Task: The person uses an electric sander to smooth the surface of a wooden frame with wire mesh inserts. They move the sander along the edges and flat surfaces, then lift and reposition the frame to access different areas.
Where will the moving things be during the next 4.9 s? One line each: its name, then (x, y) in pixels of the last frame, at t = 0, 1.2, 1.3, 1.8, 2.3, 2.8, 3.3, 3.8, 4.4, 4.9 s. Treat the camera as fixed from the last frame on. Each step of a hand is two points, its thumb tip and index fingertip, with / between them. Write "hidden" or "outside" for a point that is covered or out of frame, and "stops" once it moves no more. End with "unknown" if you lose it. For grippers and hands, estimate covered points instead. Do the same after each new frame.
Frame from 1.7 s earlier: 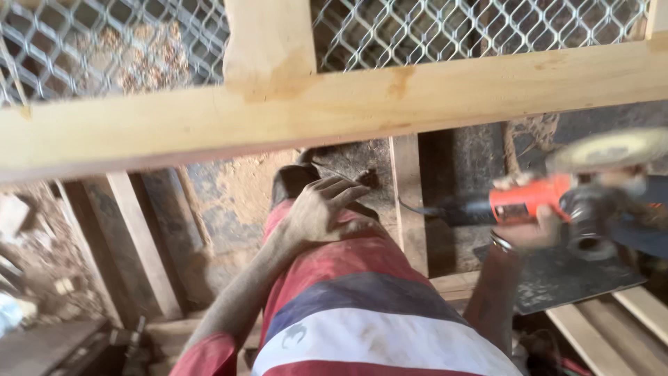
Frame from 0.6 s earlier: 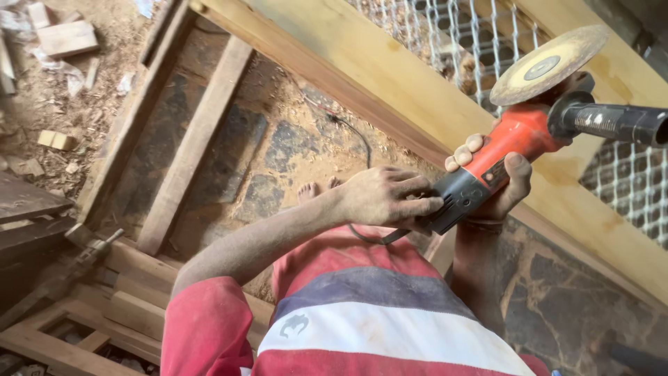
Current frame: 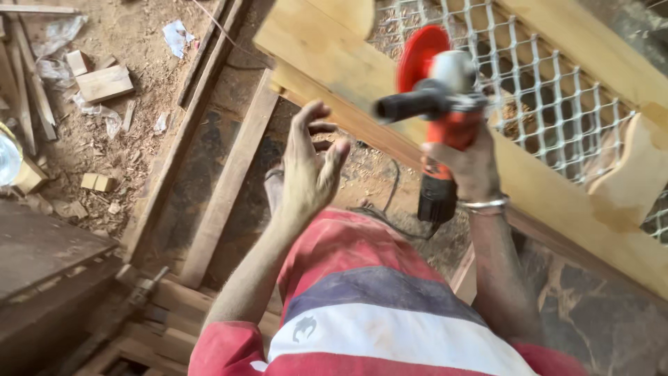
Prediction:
orange and black electric disc sander: (451, 115) (323, 72) (313, 62) (326, 68) (409, 124) (309, 32) (374, 74) (289, 36) (296, 26) (380, 79)
left hand: (345, 143)/(322, 108) (291, 76)/(277, 86) (276, 66)/(267, 78) (293, 74)/(280, 84) (382, 119)/(358, 124) (275, 38)/(258, 52) (345, 71)/(325, 82) (256, 38)/(250, 52) (264, 28)/(251, 39) (354, 73)/(334, 80)
right hand: (428, 148)/(444, 117) (316, 87)/(345, 92) (306, 77)/(332, 84) (315, 81)/(346, 86) (403, 139)/(423, 143) (301, 47)/(330, 62) (360, 75)/(382, 82) (280, 48)/(312, 67) (282, 35)/(313, 54) (367, 91)/(390, 108)

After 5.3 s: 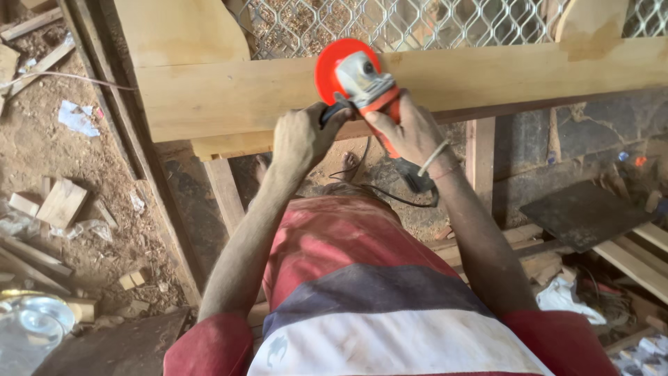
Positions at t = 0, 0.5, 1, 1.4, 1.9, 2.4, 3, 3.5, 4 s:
orange and black electric disc sander: (376, 96) (468, 91) (498, 99) (301, 114) (274, 131) (371, 125) (486, 112) (566, 112) (365, 109)
left hand: (347, 113)/(327, 122) (444, 102)/(415, 114) (481, 106)/(447, 122) (283, 140)/(270, 147) (256, 159)/(244, 166) (353, 150)/(331, 162) (464, 129)/(438, 135) (544, 115)/(513, 123) (341, 133)/(331, 146)
right hand: (375, 117)/(388, 106) (464, 106)/(469, 92) (497, 111)/(502, 102) (301, 130)/(319, 108) (275, 153)/(304, 126) (372, 147)/(391, 125) (487, 131)/(491, 115) (566, 119)/(569, 107) (366, 129)/(379, 110)

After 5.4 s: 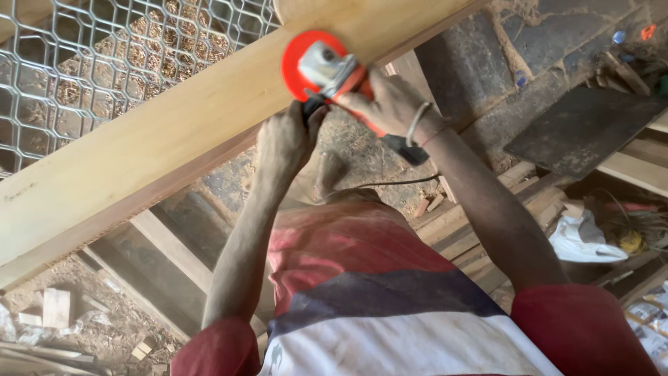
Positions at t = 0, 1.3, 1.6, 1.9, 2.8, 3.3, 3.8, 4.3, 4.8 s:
orange and black electric disc sander: (342, 80) (143, 141) (225, 84) (302, 45) outside outside (323, 59) (313, 82) (490, 4)
left hand: (324, 110)/(305, 113) (162, 176)/(149, 186) (226, 133)/(211, 137) (291, 93)/(274, 98) (430, 14)/(418, 14) outside (311, 95)/(303, 108) (301, 125)/(301, 135) (463, 36)/(451, 43)
right hand: (344, 102)/(357, 76) (139, 168)/(151, 107) (222, 108)/(238, 73) (307, 63)/(330, 43) outside outside (330, 81)/(340, 78) (322, 105)/(344, 94) (502, 22)/(504, 1)

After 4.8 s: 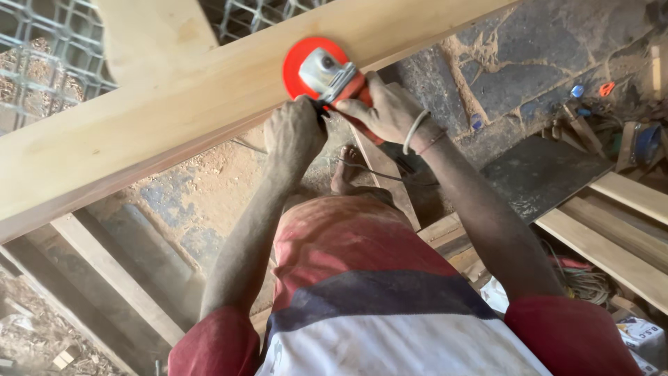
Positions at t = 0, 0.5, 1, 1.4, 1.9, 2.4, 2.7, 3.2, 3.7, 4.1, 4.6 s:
orange and black electric disc sander: (342, 86) (445, 43) outside (382, 34) (254, 63) (422, 8) outside outside outside (356, 22) outside
left hand: (319, 113)/(308, 118) (415, 66)/(410, 70) (511, 16)/(512, 15) (346, 71)/(344, 72) (245, 109)/(240, 114) (398, 39)/(390, 37) (471, 8)/(465, 4) outside (452, 29)/(444, 32) (357, 69)/(348, 72) outside
right hand: (344, 108)/(364, 82) (447, 55)/(453, 47) outside (383, 54)/(380, 54) (255, 92)/(286, 85) (427, 26)/(447, 19) outside outside (496, 3)/(492, 9) (370, 41)/(376, 8) outside

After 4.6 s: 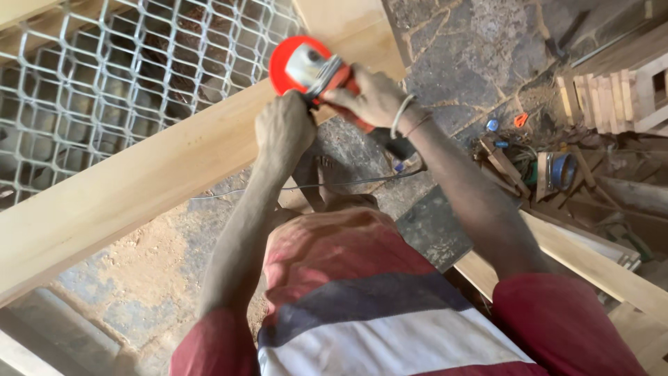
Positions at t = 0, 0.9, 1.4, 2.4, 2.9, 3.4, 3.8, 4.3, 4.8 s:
orange and black electric disc sander: (329, 80) (451, 75) (266, 132) (321, 132) (91, 239) (352, 103) (361, 22) outside (361, 80)
left hand: (304, 112)/(303, 111) (414, 83)/(410, 79) (251, 155)/(244, 160) (297, 155)/(292, 155) (102, 270)/(100, 273) (310, 130)/(296, 126) (322, 43)/(299, 48) outside (331, 87)/(309, 86)
right hand: (328, 96)/(343, 83) (437, 97)/(444, 77) (277, 162)/(293, 123) (320, 168)/(323, 142) (114, 265)/(109, 215) (345, 130)/(364, 106) (353, 49)/(377, 16) outside (345, 102)/(372, 79)

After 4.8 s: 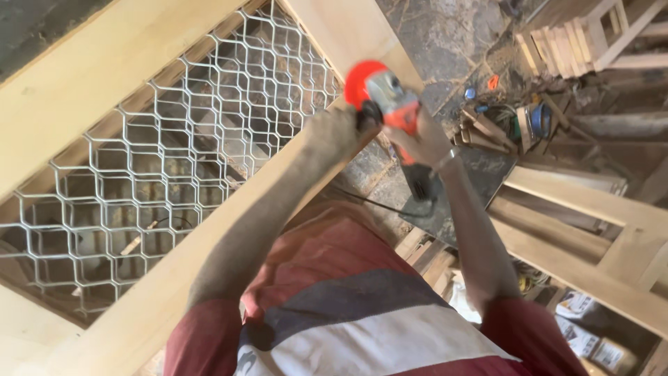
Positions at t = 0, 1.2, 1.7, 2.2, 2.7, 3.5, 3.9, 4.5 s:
orange and black electric disc sander: (397, 110) (378, 41) (406, 89) outside (386, 11) (421, 131) (365, 69) (409, 100)
left hand: (372, 122)/(347, 124) (351, 49)/(324, 54) (383, 97)/(358, 98) outside (357, 16)/(331, 25) (397, 132)/(374, 129) (341, 80)/(311, 85) (387, 105)/(360, 108)
right hand: (388, 133)/(403, 105) (371, 60)/(383, 44) (396, 108)/(407, 90) outside (375, 32)/(393, 12) (408, 147)/(427, 131) (355, 90)/(378, 60) (402, 120)/(411, 108)

